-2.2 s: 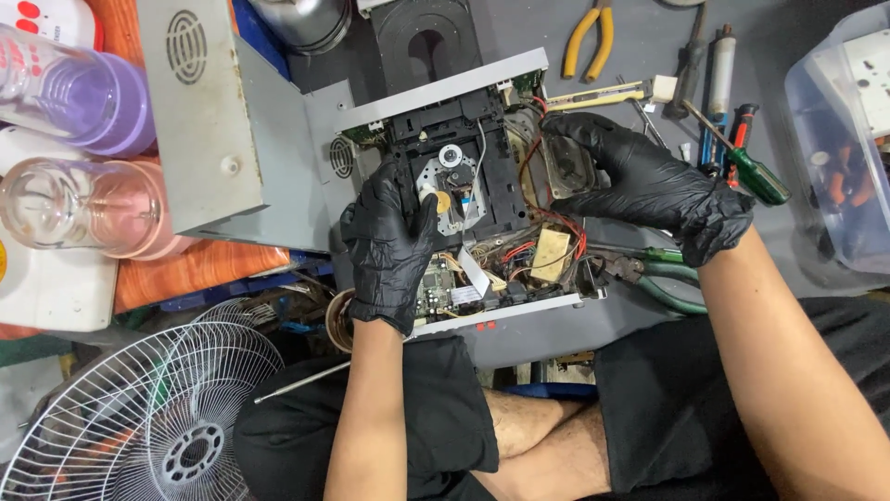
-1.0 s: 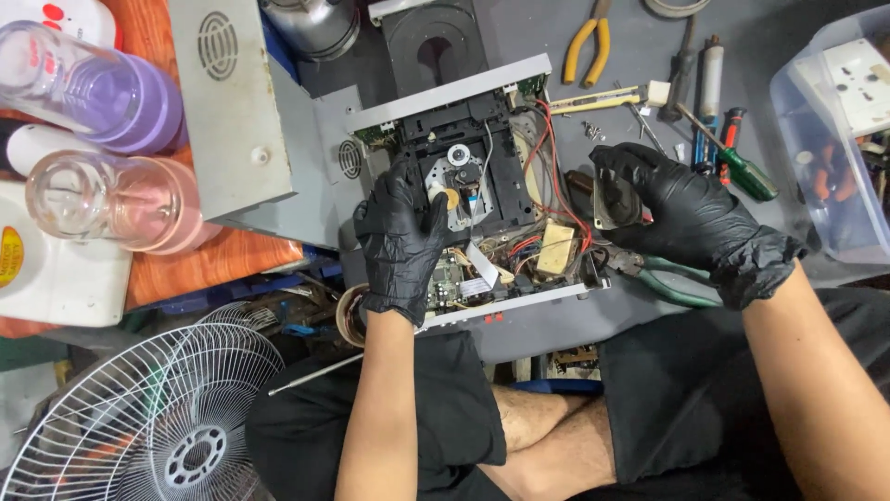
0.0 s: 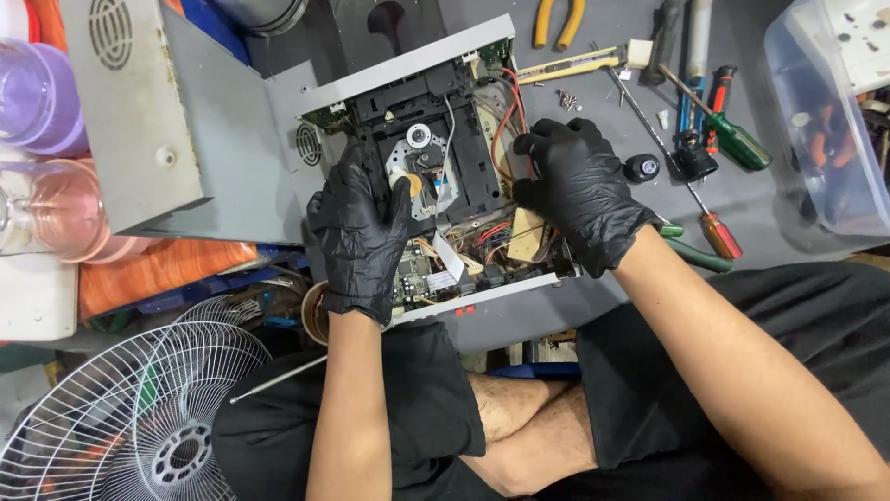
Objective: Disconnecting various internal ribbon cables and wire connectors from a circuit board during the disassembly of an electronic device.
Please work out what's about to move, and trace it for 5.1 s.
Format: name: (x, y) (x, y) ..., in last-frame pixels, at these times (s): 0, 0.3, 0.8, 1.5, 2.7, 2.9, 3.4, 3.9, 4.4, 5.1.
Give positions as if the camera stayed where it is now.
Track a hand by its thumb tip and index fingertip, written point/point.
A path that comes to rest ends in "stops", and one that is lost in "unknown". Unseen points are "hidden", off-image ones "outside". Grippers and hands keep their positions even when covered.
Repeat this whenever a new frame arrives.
open DVD player chassis: (434, 184) (434, 183) (439, 183) (447, 185) (439, 190) (435, 193) (419, 194) (414, 187) (414, 187) (435, 174)
small oval speaker: (534, 164) (533, 166) (530, 159) (548, 155) (519, 164) (513, 166) stops
left hand: (412, 169)/(358, 144) (411, 168)/(355, 146) (415, 173)/(366, 145) (448, 208)/(409, 153) (406, 250)/(349, 203) (389, 238)/(324, 197) (352, 207)/(343, 206) (340, 214)/(357, 224) (347, 225)/(369, 243) (350, 235)/(360, 228)
right hand: (516, 191)/(518, 153) (527, 179)/(519, 148) (499, 195)/(498, 177) (535, 183)/(529, 140) (514, 194)/(504, 137) (506, 208)/(500, 142) (469, 243)/(445, 196) (403, 276)/(377, 227) (387, 304)/(363, 249) (412, 293)/(411, 272)

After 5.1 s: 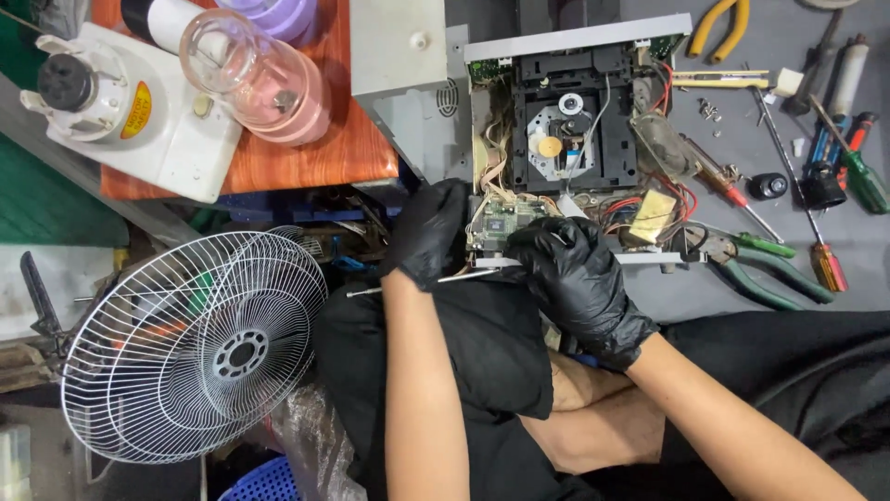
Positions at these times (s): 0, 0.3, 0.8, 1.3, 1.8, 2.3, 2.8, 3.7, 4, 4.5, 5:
open DVD player chassis: (573, 150) (570, 156) (567, 157) (575, 162) (574, 158) (579, 157) (579, 170) stops
brown tape roll: (430, 253) (430, 253) (438, 235) (433, 243) (440, 255) (442, 246) (534, 211) (731, 167) (824, 98) outside outside
left hand: (465, 191)/(466, 191) (427, 229)/(432, 219) (430, 215)/(431, 188) (447, 218)/(421, 202) (432, 216)/(414, 224) (445, 208)/(441, 199) (513, 231)/(508, 194) (616, 217)/(620, 180) (601, 215)/(609, 175) (583, 218)/(587, 182) (572, 221)/(581, 188)
right hand: (513, 258)/(519, 238) (515, 270)/(518, 250) (511, 281)/(507, 249) (502, 294)/(511, 249) (508, 291)/(507, 255) (507, 285)/(517, 259) (543, 263)/(556, 203) (723, 183)/(729, 162) (817, 138)/(823, 109) (862, 128)/(877, 91) (879, 128)/outside

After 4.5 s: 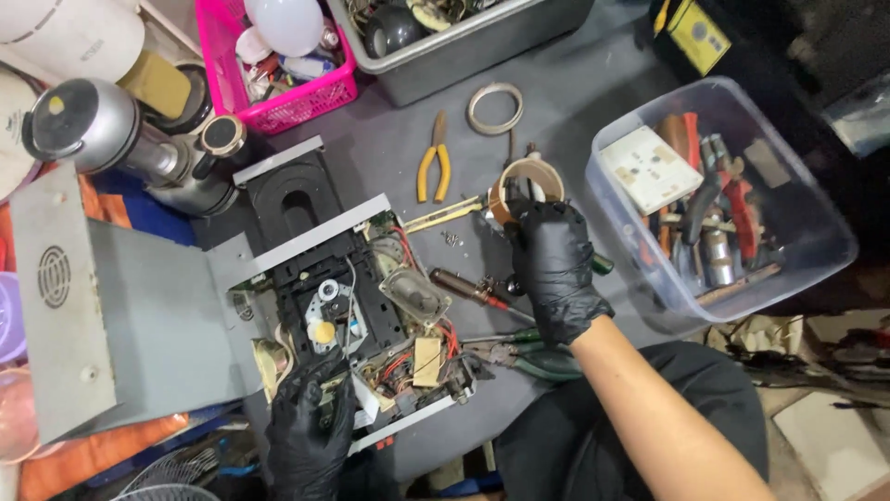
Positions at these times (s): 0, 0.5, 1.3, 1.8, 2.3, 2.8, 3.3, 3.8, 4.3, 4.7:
small oval speaker: (413, 295) (413, 295) (413, 295) (413, 295) (407, 298) (431, 274) (419, 281) (410, 287) (445, 260) (437, 265)
small oval speaker: (270, 365) (270, 365) (270, 365) (269, 369) (266, 369) (266, 364) (262, 371) (253, 373) (264, 361) (258, 366)
brown tape roll: (527, 193) (542, 190) (552, 197) (558, 201) stops
left hand: (345, 395)/(330, 366) (345, 394)/(336, 365) (345, 397)/(329, 366) (308, 399)/(264, 368) (305, 386)/(262, 369) (299, 380)/(256, 354) (261, 377)/(230, 357) (272, 385)/(236, 366) (308, 376)/(254, 355) (314, 376)/(245, 356)
right hand: (518, 234)/(513, 205) (533, 226)/(534, 205) (525, 225)/(527, 197) (434, 301)/(428, 285) (399, 342)/(403, 292) (425, 296)/(429, 268) (416, 302)/(416, 282) (406, 308)/(408, 289) (446, 284)/(452, 257) (443, 282)/(434, 262)

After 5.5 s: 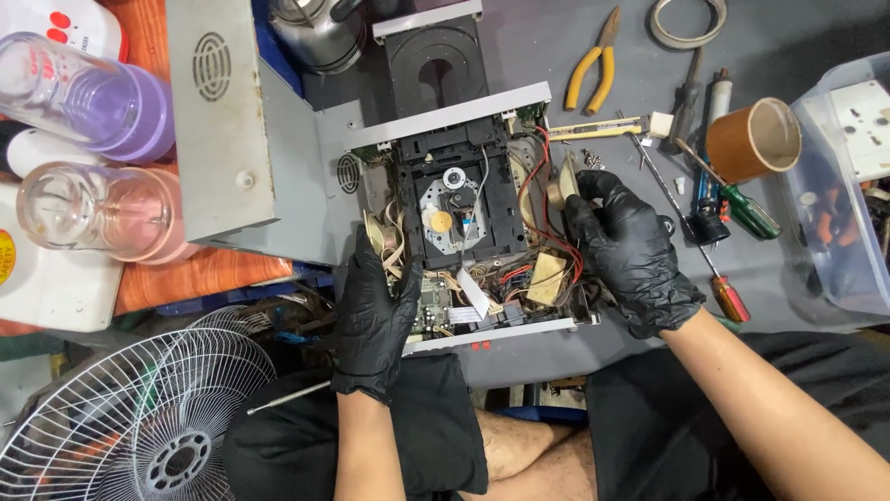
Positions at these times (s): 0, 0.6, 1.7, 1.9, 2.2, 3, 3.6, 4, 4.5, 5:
open DVD player chassis: (467, 225) (467, 225) (467, 225) (467, 225) (467, 225) (458, 214) (460, 211) (460, 210) (448, 221) (453, 219)
small oval speaker: (565, 188) (552, 198) (544, 219) (542, 196) stops
small oval speaker: (378, 237) (376, 240) (370, 254) (363, 252) (356, 249) stops
telescopic metal antenna: (291, 397) (291, 397) (291, 397) (291, 397) (323, 372) (376, 359) (334, 377) (387, 384) (470, 394) (481, 358)
left hand: (434, 259)/(374, 226) (405, 246)/(368, 224) (387, 243)/(383, 254) (397, 271)/(385, 284) (378, 318)/(376, 355) (356, 382)/(373, 347) (326, 396)/(315, 355) (409, 442)/(407, 375) (464, 378)/(443, 353) (453, 328)/(440, 312)
right hand: (567, 200)/(574, 184) (550, 221)/(567, 207) (526, 247)/(536, 222) (516, 271)/(512, 259) (492, 297)/(504, 285) (472, 324)/(483, 305) (476, 322)/(481, 305) (478, 317)/(480, 307) (479, 358)/(494, 348) (486, 351)/(489, 339)

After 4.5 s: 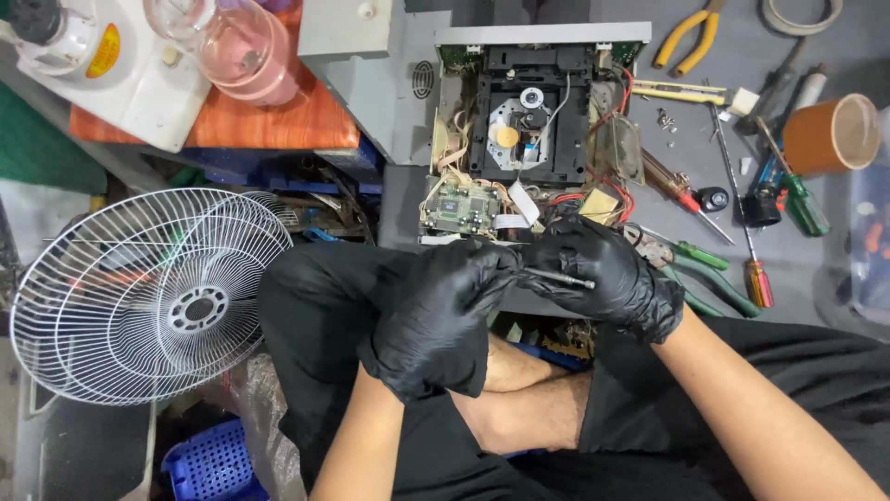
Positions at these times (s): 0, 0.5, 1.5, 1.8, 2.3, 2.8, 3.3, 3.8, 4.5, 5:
open DVD player chassis: (531, 147) (538, 145) (538, 147) (541, 145) stops
telescopic metal antenna: (553, 276) (551, 264) (496, 266) (488, 263) (488, 263) (488, 263) (488, 263) hidden hidden hidden
left hand: (519, 288)/(501, 264) (504, 254)/(497, 235) (488, 253)/(463, 182) (471, 215)/(436, 180) (456, 208)/(446, 185) (469, 196)/(462, 190) (466, 206)/(439, 219) (452, 211)/(446, 224) (471, 221)/(444, 228) (468, 236)/(429, 174)
right hand: (533, 278)/(548, 274) (543, 272)/(548, 263) (521, 269)/(520, 215) (523, 268)/(530, 227) (522, 264)/(527, 226) (525, 269)/(533, 229) (520, 273)/(530, 235) (502, 274)/(530, 243) (503, 274)/(548, 246) (507, 268)/(551, 246)

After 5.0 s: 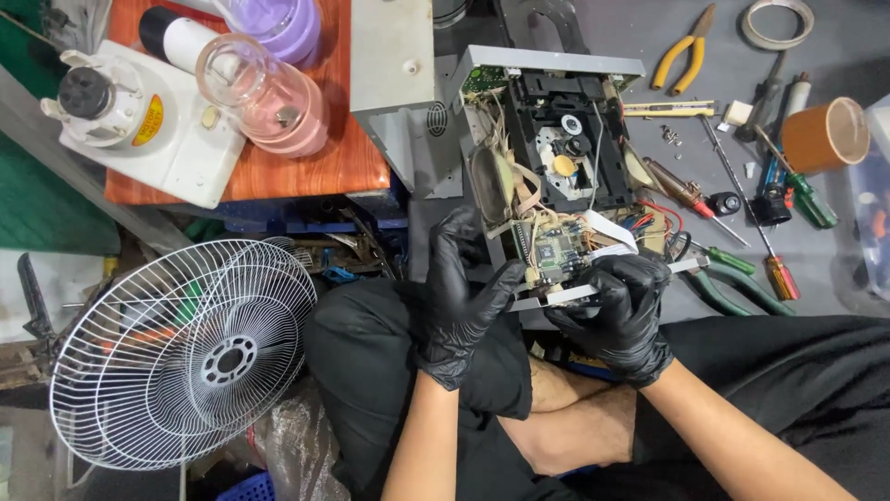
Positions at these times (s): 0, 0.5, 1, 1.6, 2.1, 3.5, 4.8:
open DVD player chassis: (570, 173) (564, 177) (561, 184) (563, 179) (564, 181) (559, 186) (555, 187)
green circuit board: (553, 250) (553, 250) (553, 250) (553, 250) (553, 250) (520, 259) (524, 258)
left hand: (518, 267)/(473, 212) (505, 237)/(496, 229) (503, 243)/(490, 235) (499, 246)/(492, 237) (495, 247)/(491, 241) (477, 260)/(482, 236) (499, 241)/(491, 268)
right hand: (550, 293)/(591, 268) (551, 301)/(584, 276) (578, 290)/(596, 273) (552, 308)/(570, 282) (549, 307)/(560, 282) (534, 296)/(539, 278) (568, 276)/(574, 251)

